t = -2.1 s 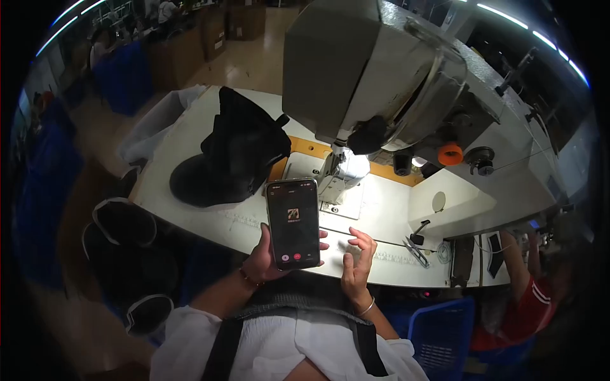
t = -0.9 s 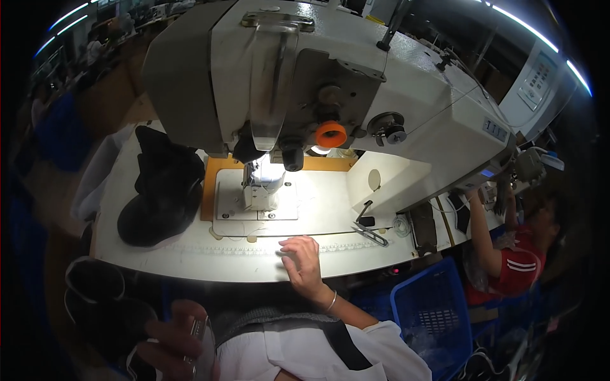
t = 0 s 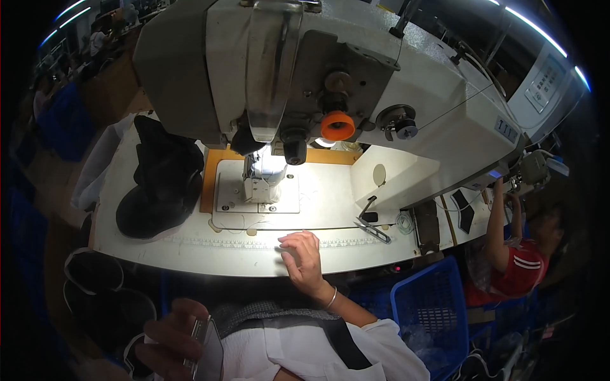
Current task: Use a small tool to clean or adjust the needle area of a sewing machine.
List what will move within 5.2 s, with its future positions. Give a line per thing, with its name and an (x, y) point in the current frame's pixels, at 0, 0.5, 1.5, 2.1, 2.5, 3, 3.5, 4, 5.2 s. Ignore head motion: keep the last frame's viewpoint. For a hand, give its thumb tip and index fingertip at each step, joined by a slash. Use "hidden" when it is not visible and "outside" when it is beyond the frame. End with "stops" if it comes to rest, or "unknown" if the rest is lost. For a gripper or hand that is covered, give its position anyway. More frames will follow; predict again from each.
smartphone: (207, 351) (191, 355) (185, 368) (186, 363) (186, 362) (182, 356) (181, 357) (187, 360) outside
left hand: (108, 329)/(119, 346) outside/(153, 374) outside (108, 330)/(125, 346) (145, 314)/(128, 324) (157, 317)/(135, 316) (152, 316)/(132, 315) (143, 320)/(134, 318) outside
right hand: (282, 254)/(284, 246) (268, 245)/(264, 228) (316, 202)/(321, 189) (309, 197)/(316, 194) (321, 190)/(322, 189) (321, 191)/(323, 191) (316, 197)/(319, 194) (315, 196)/(317, 195) (217, 307)/(214, 300)

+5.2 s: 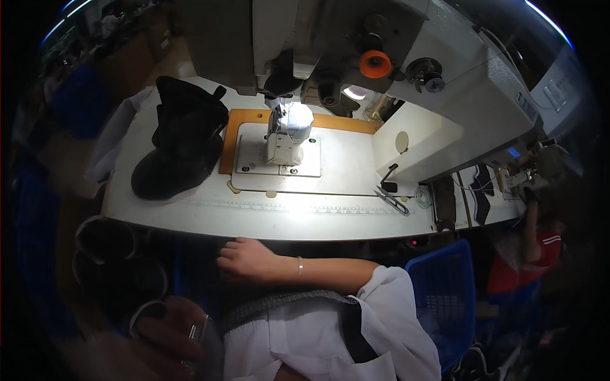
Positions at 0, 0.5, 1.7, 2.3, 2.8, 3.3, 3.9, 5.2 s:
smartphone: (207, 350) (220, 330) (186, 351) (199, 346) (213, 337) (211, 339) (218, 337) (216, 338)
left hand: outside/(173, 376) outside/(187, 359) (181, 380)/outside (177, 364)/(156, 357) (173, 358)/(151, 351) (175, 348)/(152, 340) (200, 370)/(178, 364) (217, 359)/(177, 353)
right hand: (230, 274)/(228, 265) (353, 221)/(368, 207) (207, 282)/(192, 271) (274, 238)/(264, 228) (340, 209)/(345, 194) (338, 209)/(343, 194) unknown

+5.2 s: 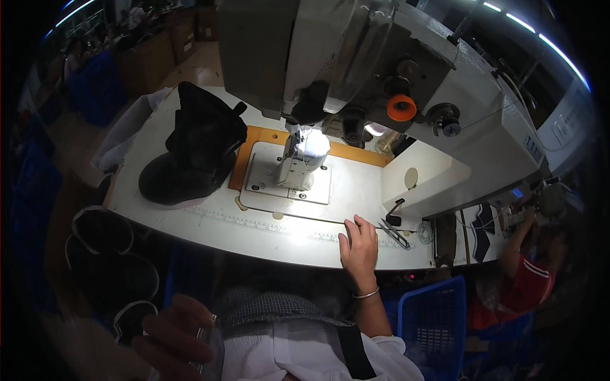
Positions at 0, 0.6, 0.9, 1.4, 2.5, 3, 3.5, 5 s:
metal thread snips: (394, 234) (394, 234) (394, 234) (394, 234) (394, 234) (394, 234) (394, 234) (344, 203)
left hand: (207, 369)/(167, 358) (202, 369)/(169, 358) (208, 340)/(184, 343) (202, 302)/(194, 314) outside/(183, 370) outside/(176, 366) (190, 365)/(172, 360) outside

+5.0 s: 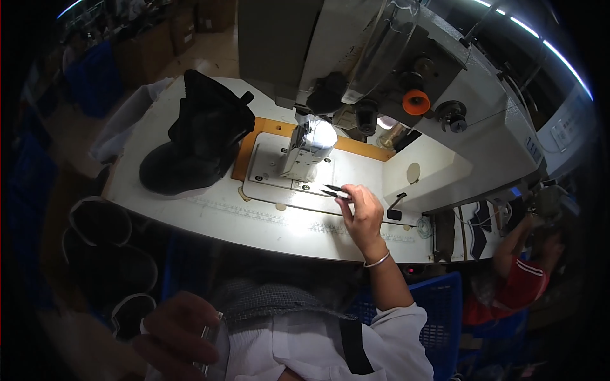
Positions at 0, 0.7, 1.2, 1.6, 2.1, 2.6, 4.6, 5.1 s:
smartphone: (215, 348) (214, 360) (218, 359) (216, 362) (210, 361) (208, 356) (206, 348) (203, 348)
metal thread snips: (340, 193) (328, 154) (326, 154) (321, 162) (312, 162) (309, 162) (315, 160) (314, 160)
left hand: outside (179, 375)/(182, 374) (212, 372)/(177, 366) outside/(177, 374) outside/(174, 374) (183, 371)/(161, 365) (168, 307)/(169, 309) (191, 370)/(164, 358)
right hand: (325, 198)/(330, 184) (340, 160)/(335, 152) (338, 161)/(334, 156) (334, 168)/(330, 163) (308, 172)/(318, 168) (307, 169)/(314, 165) (312, 167)/(318, 161) (312, 164)/(318, 158)

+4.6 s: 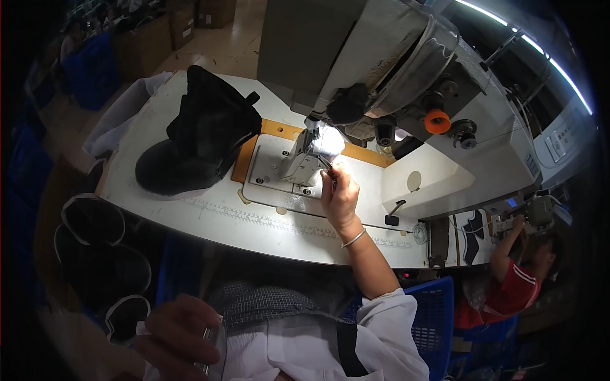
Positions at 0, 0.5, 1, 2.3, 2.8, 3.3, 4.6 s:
smartphone: (214, 349) (213, 349) (213, 353) (210, 350) (209, 350) (208, 352) (194, 348)
left hand: (176, 306)/(176, 308) (200, 372)/(172, 359) (201, 376)/(170, 366) (194, 376)/(172, 363) (195, 376)/(171, 363) outside/(168, 368) (165, 377)/(156, 358)
right hand: (323, 173)/(330, 168) (323, 170)/(330, 164) (324, 170)/(331, 164) (327, 168)/(332, 163) (327, 169)/(333, 161) (328, 170)/(330, 162) (335, 176)/(340, 156)

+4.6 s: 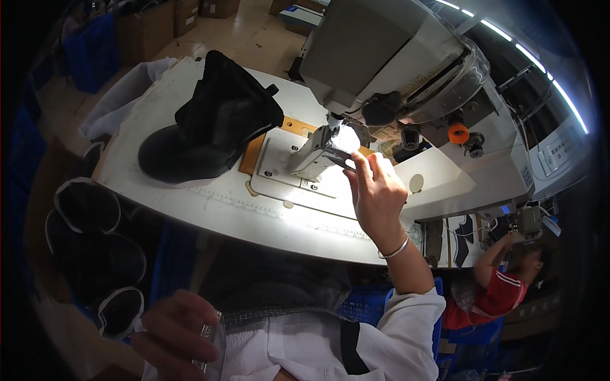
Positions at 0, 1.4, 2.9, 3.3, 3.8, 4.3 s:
smartphone: (213, 347) (200, 338) (194, 339) (199, 337) (207, 340) (211, 341)
metal thread snips: (344, 161) (339, 159) (334, 154) (330, 178) (327, 174) (330, 173)
left hand: (181, 380)/(172, 361) (175, 370)/(161, 354) (168, 375)/(152, 354) (182, 370)/(158, 351) (201, 361)/(165, 347) (203, 360)/(167, 347)
right hand: (348, 173)/(355, 155) (340, 170)/(348, 173) (336, 166)/(340, 160) (328, 187)/(338, 176) (333, 173)/(318, 177) (336, 173)/(321, 175)

